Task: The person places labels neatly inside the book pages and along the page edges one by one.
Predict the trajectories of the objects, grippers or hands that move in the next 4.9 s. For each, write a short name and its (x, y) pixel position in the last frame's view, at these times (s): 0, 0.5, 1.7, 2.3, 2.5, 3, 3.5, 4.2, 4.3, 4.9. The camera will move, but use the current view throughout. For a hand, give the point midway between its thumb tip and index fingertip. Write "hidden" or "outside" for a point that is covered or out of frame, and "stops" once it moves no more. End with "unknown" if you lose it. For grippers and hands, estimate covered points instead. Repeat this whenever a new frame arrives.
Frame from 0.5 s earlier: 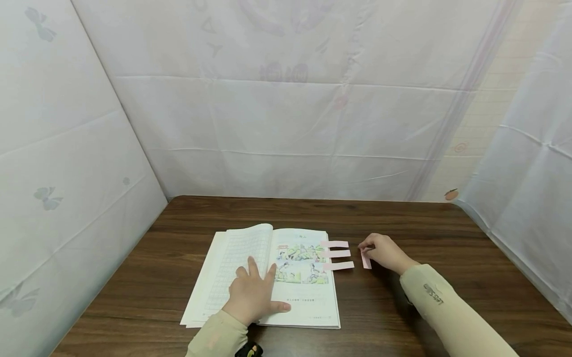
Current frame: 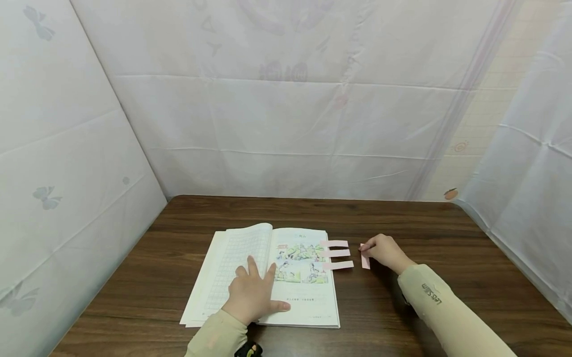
pink sticky label strip: (364, 253) (365, 247) (366, 243) (369, 240) (371, 239) (373, 238) stops

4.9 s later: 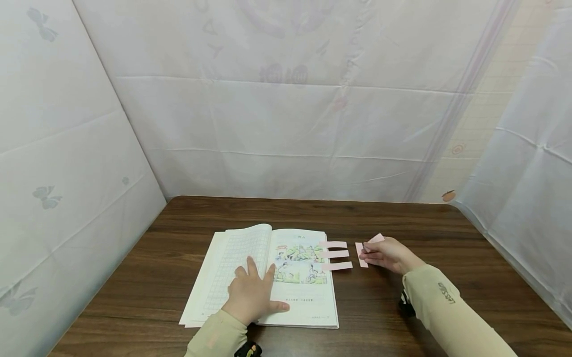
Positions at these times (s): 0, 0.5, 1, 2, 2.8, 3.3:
pink sticky label strip: (374, 241) (364, 240) (355, 244) (350, 257) (353, 260) hidden
right hand: (356, 248) (353, 248) (349, 243) (335, 243) (332, 245) unknown

